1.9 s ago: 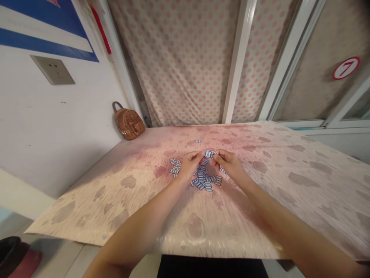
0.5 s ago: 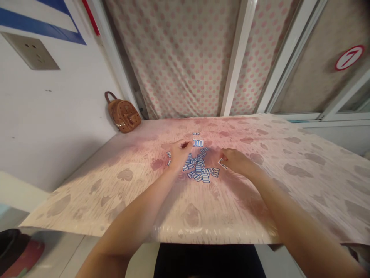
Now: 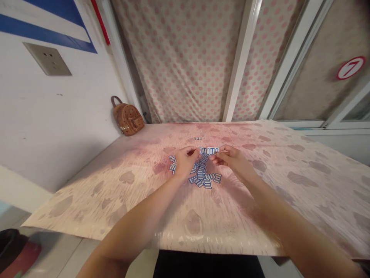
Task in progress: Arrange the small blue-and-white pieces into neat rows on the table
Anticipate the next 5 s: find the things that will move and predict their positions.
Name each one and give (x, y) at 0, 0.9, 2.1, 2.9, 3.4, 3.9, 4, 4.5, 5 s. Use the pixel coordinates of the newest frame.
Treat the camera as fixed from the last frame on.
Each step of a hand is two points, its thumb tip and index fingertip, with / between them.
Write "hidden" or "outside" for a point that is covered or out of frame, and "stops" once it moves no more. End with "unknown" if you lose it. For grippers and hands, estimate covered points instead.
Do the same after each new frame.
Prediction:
stack of blue-and-white striped pieces: (205, 151) (210, 152) (211, 153) (210, 154) (195, 141) (198, 141) stops
left hand: (200, 149)/(202, 152) (205, 150)/(206, 152) (206, 151)/(207, 152) (206, 152)/(206, 153) (190, 141)/(190, 143) unknown
right hand: (215, 152)/(219, 154) (214, 155)/(216, 160) (213, 157)/(209, 149) (215, 154)/(215, 158) (223, 147)/(221, 151) (222, 149)/(220, 153) (222, 149)/(220, 153) (221, 150)/(218, 152) (225, 148)/(223, 151)

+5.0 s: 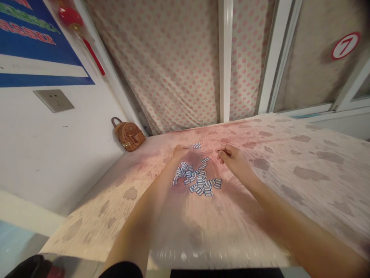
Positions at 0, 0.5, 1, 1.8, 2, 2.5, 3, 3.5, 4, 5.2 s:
stack of blue-and-white striped pieces: hidden hidden (207, 157) (213, 154) (215, 154) (209, 161) (206, 161) (207, 162) (207, 160) (199, 154)
left hand: (193, 150)/(190, 153) (208, 163)/(201, 164) (206, 160)/(203, 159) (204, 167)/(202, 166) (200, 164)/(200, 163) (209, 167)/(203, 168) (208, 165)/(203, 165) (207, 162)/(203, 167) (207, 160)/(204, 166) (195, 154)/(197, 155)
right hand: (220, 152)/(218, 156) (221, 152)/(219, 156) (214, 157)/(214, 156) (217, 151)/(220, 155) (218, 151)/(221, 155) (213, 158)/(212, 156) (209, 157)/(209, 158) (209, 157)/(213, 161) (209, 157)/(212, 162) (209, 165)/(207, 164)

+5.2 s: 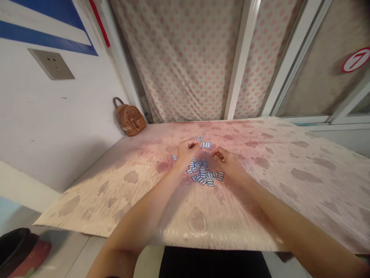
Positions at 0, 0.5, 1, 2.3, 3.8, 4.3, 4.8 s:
stack of blue-and-white striped pieces: (206, 145) (203, 145) (207, 150) (212, 151) (212, 149) (204, 143) (204, 146)
blue-and-white striped piece: (204, 163) (205, 163) (213, 155) hidden hidden hidden hidden
left hand: (203, 145)/(204, 146) (199, 143)/(201, 146) (203, 148)/(204, 150) (209, 150)/(209, 152) (207, 148)/(208, 151) (200, 143)/(201, 146) (200, 145)/(201, 148)
right hand: (214, 157)/(212, 157) (208, 165)/(207, 164) (214, 155)/(213, 154) (219, 152)/(222, 156) (215, 154)/(214, 146) (207, 167)/(206, 162) (212, 163)/(211, 162)

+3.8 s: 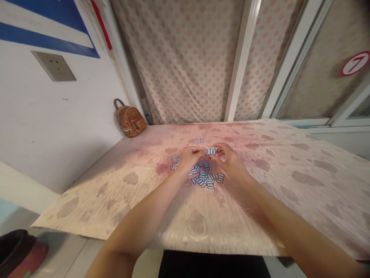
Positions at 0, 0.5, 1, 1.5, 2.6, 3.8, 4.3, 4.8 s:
stack of blue-and-white striped pieces: (212, 151) (204, 145) (204, 148) (210, 153) (212, 154) (214, 153) (208, 149) (205, 147)
blue-and-white striped piece: (206, 164) (205, 166) (209, 165) (215, 158) hidden hidden hidden hidden
left hand: (207, 150)/(208, 153) (200, 145)/(201, 148) (200, 147)/(202, 150) (206, 152)/(207, 154) (210, 153)/(211, 155) (211, 152)/(210, 155) (205, 150)/(205, 151) (200, 147)/(202, 149)
right hand: (215, 156)/(214, 148) (207, 169)/(206, 164) (212, 165)/(211, 163) (217, 154)/(216, 153) (217, 154)/(218, 153) (214, 156)/(212, 147) (216, 155)/(214, 150) (209, 169)/(208, 165)

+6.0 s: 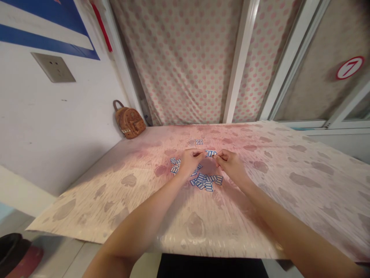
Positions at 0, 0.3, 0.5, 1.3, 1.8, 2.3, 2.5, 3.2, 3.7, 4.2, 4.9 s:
stack of blue-and-white striped pieces: (210, 153) (211, 154) (211, 153) (206, 152) (206, 152) (208, 153) (212, 153) (212, 153) (212, 153) (212, 155) (203, 148)
blue-and-white striped piece: (219, 180) (219, 180) (219, 180) (217, 180) (221, 165) (215, 154) hidden hidden hidden hidden hidden
left hand: (207, 153)/(208, 154) (209, 154)/(209, 155) (207, 153)/(208, 154) (202, 151)/(203, 152) (202, 151)/(204, 153) (205, 153)/(206, 153) (205, 152)/(206, 153) (208, 153)/(209, 154) (207, 153)/(209, 154) (208, 153)/(209, 155) (199, 148)/(200, 149)
right hand: (215, 156)/(217, 161) (215, 156)/(217, 162) (214, 157)/(216, 157) (220, 176)/(221, 174) (224, 164)/(220, 167) (216, 155)/(219, 160) (216, 155)/(221, 157) (216, 155)/(218, 160) (214, 158)/(216, 152) (215, 158)/(210, 151) (219, 178)/(219, 177)

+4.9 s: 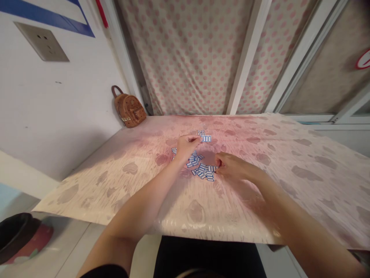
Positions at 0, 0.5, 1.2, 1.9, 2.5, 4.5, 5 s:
stack of blue-and-white striped pieces: (206, 138) (209, 139) (215, 143) (214, 142) (215, 142) hidden hidden
blue-and-white striped piece: (212, 168) (211, 147) hidden hidden hidden hidden hidden
left hand: (202, 138)/(203, 139) (204, 139)/(205, 140) (210, 143)/(211, 144) stops
right hand: (221, 169)/(221, 168) (219, 148)/(216, 148) (222, 147)/(224, 150) (220, 147)/(222, 144) (217, 146)/(216, 139) (222, 145)/(221, 145) (222, 145)/(221, 146)

